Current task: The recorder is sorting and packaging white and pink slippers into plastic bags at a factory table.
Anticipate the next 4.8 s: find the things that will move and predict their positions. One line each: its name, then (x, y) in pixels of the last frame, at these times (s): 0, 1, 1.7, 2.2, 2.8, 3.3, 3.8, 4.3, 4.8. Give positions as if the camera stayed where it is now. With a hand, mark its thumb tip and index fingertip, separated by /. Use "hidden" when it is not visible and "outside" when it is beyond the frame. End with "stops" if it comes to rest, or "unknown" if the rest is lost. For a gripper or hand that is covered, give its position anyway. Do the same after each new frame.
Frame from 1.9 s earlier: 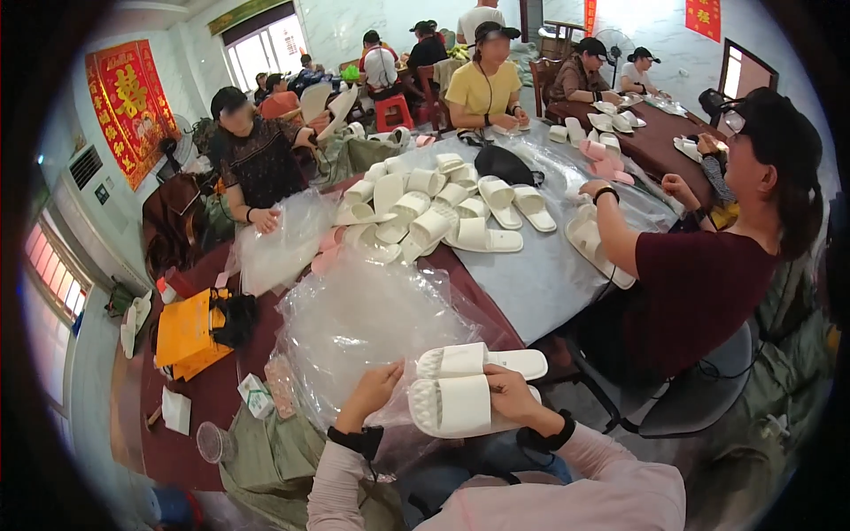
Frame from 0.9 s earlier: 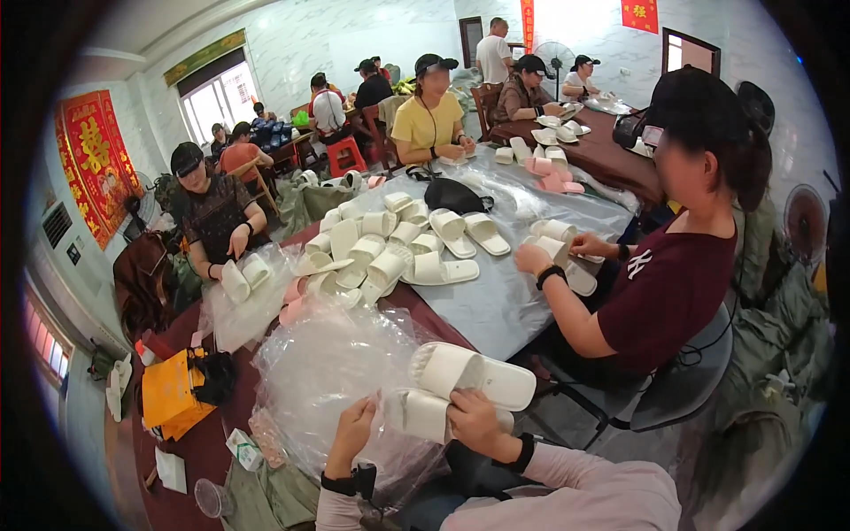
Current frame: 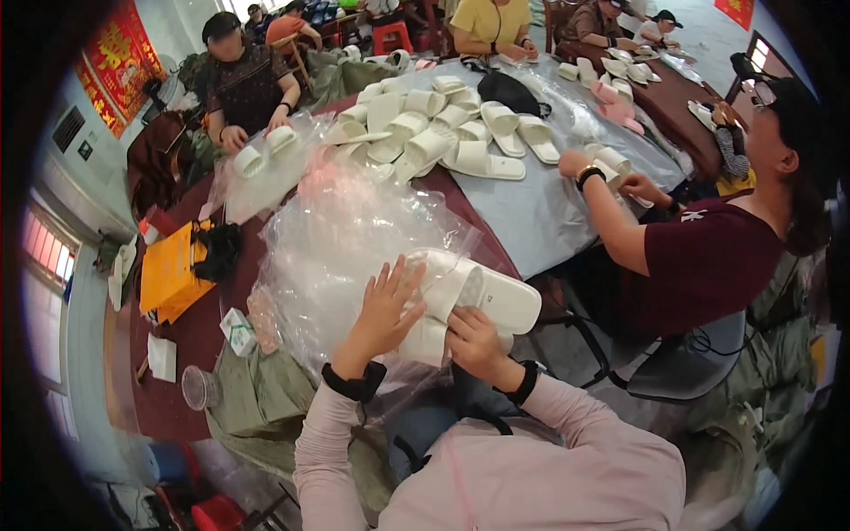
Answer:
pair of white slippers: (458, 308) (451, 313) (446, 307) (451, 304) (454, 307) (444, 294) (446, 304) (444, 297) (435, 296)
left hand: (420, 308)/(421, 266) (417, 311)/(420, 278) (433, 317)/(442, 283) (424, 293)/(424, 257) unknown
right hand: (451, 346)/(448, 332) (448, 344)/(444, 336) (438, 340)/(439, 333) (441, 342)/(443, 333) (446, 346)/(448, 336) (434, 336)/(432, 319) (439, 342)/(439, 333) (430, 338)/(428, 324) (419, 338)/(421, 325)

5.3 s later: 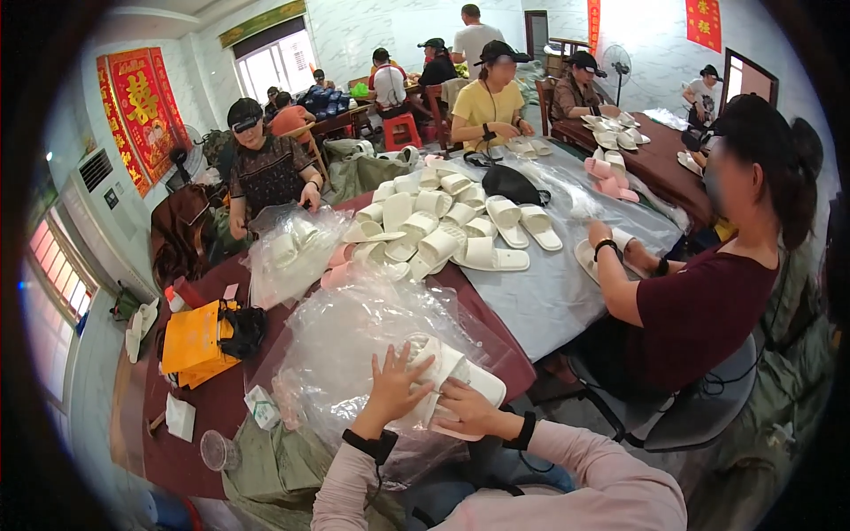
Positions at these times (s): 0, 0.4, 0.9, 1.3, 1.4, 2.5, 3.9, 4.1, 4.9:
pair of white slippers: (449, 385) (456, 374) (488, 358) (473, 374) (472, 375) (443, 387) (454, 383) (461, 378) (472, 366)
left hand: (433, 386)/(432, 358) (434, 388)/(434, 362) (395, 427)/(385, 405) (429, 438)/(424, 412) (438, 453)/(429, 420) (379, 401)/(376, 387) (377, 389)/(395, 387) (375, 383)/(392, 388) (374, 385)/(392, 397)
right hand: (438, 423)/(437, 404) (438, 392)/(449, 396) (493, 353)/(502, 373) (469, 377)/(476, 384) (459, 381)/(464, 387) (426, 409)/(439, 407) (454, 401)/(455, 400) (465, 395)/(467, 393) (484, 387)/(489, 384)

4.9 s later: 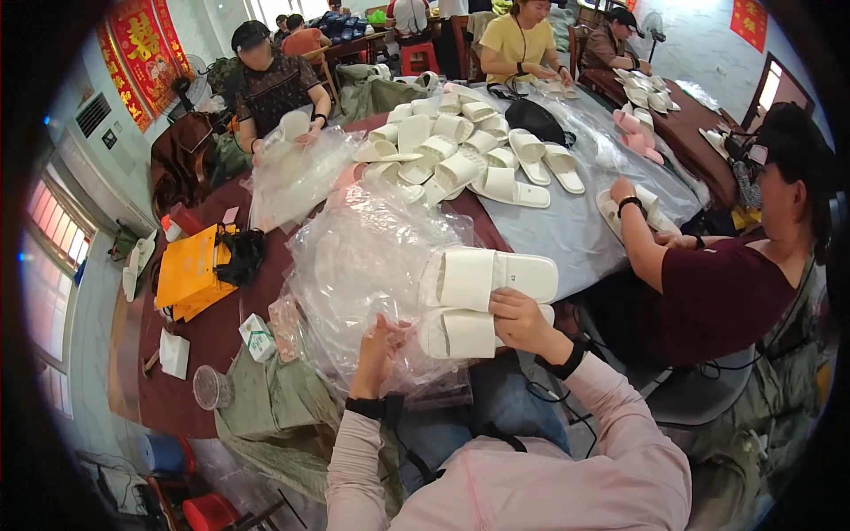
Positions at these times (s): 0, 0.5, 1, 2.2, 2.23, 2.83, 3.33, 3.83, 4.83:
pair of white slippers: (485, 303) (492, 317) (491, 304) (464, 313) (465, 313) (461, 330) (460, 318) (458, 320) (476, 293)
left hand: (377, 315)/(395, 329) (383, 311)/(404, 326) (388, 311)/(405, 333) (395, 313)/(416, 321) (392, 313)/(415, 320) (349, 309)/(377, 335) (314, 320)/(355, 320) (347, 331)/(325, 308) (366, 339)/(377, 316)
right hand: (495, 326)/(501, 324) (514, 350)/(512, 342) (502, 325)/(506, 322) (463, 333)/(463, 328) (463, 333)/(463, 329) (467, 340)/(470, 338) (464, 333)/(463, 331) (460, 334)/(460, 332) (483, 306)/(479, 293)

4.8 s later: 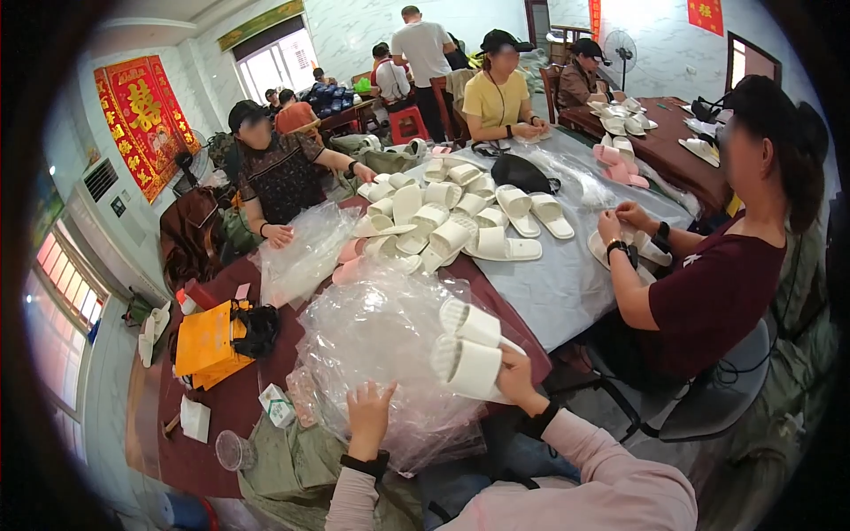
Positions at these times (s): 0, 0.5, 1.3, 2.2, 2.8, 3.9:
pair of white slippers: (478, 350) (498, 384) (493, 420) (497, 392) (502, 380) (502, 386)
clear plastic bag: (388, 361) (394, 359) (403, 351) (396, 351) (390, 363) (400, 351)
left hand: (380, 403)/(389, 381) (425, 412)/(421, 378) (427, 389)/(428, 363) (427, 398)/(427, 363) (413, 401)/(420, 350) (421, 407)/(429, 351)
right hand: (486, 362)/(481, 350) (516, 389)/(508, 378) (501, 422)/(489, 414) (504, 391)/(494, 383) (516, 379)/(507, 366) (507, 397)/(496, 386)

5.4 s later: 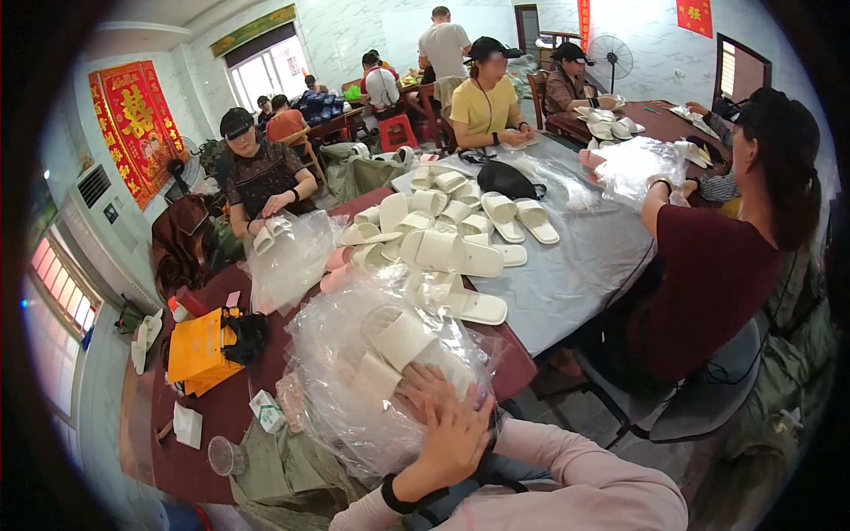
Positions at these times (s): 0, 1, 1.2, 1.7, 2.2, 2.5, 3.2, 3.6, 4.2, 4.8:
pair of white slippers: (405, 358) (317, 465) (285, 522) outside hidden hidden hidden hidden hidden hidden
clear plastic bag: (392, 372) (324, 470) (279, 522) (288, 530) (369, 500) hidden hidden hidden hidden hidden
stack of clear plastic bags: (637, 170) (637, 170) (637, 170) (637, 170) (637, 170) (637, 170) (373, 382) (374, 383) (426, 360) (458, 352)
left hand: (485, 436)/(485, 398) (273, 504)/(271, 495) (183, 509)/(179, 501) outside (331, 507)/(333, 501) (336, 487)/(338, 482) (293, 475)/(308, 469) (327, 413)/(297, 380) (331, 363)/(298, 346) (304, 371)/(307, 368)
right hand: (402, 400)/(397, 383) (340, 494)/(307, 478) (398, 508)/(368, 501) (427, 424)/(407, 408) (373, 483)/(365, 447) (360, 518)/(340, 500) (424, 339)/(419, 334) (407, 318)/(410, 316) (423, 373)/(462, 348) (363, 386)/(403, 340)

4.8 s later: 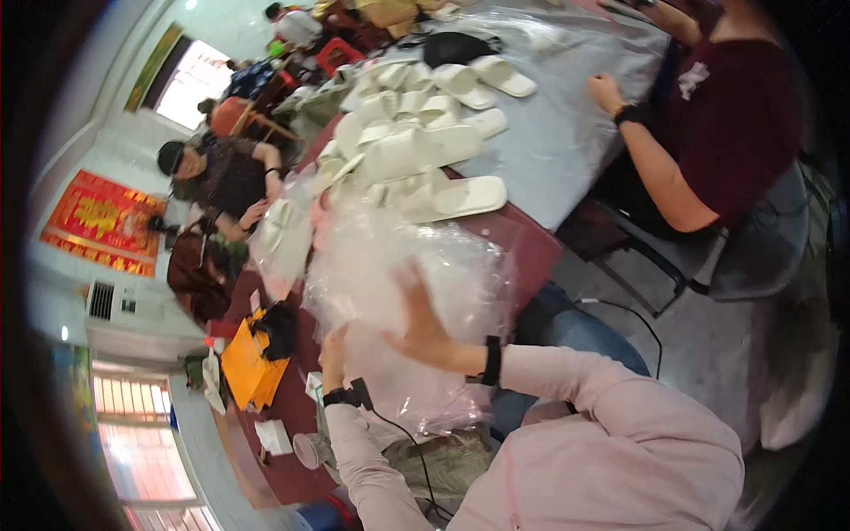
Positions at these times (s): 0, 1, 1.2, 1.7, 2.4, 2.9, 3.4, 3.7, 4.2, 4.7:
stack of clear plastic bags: (405, 312) (372, 295) (346, 319) (414, 324) (423, 296) (403, 303) (388, 295) stops
left hand: (334, 337)/(338, 331) (327, 366)/(329, 355) (321, 376)/(330, 364) (414, 343)/(406, 331) (384, 386)/(380, 377) (356, 348)/(339, 339) (451, 336)/(418, 312) (465, 329)/(432, 305) unknown
right hand: (378, 339)/(393, 276) (359, 343)/(351, 298) (361, 309)/(351, 267) (477, 269)/(466, 255) (476, 211)/(481, 212) (402, 240)/(398, 204) (391, 236)/(395, 204) (429, 181)/(450, 163) (425, 186)/(426, 168) (445, 151)/(441, 158)

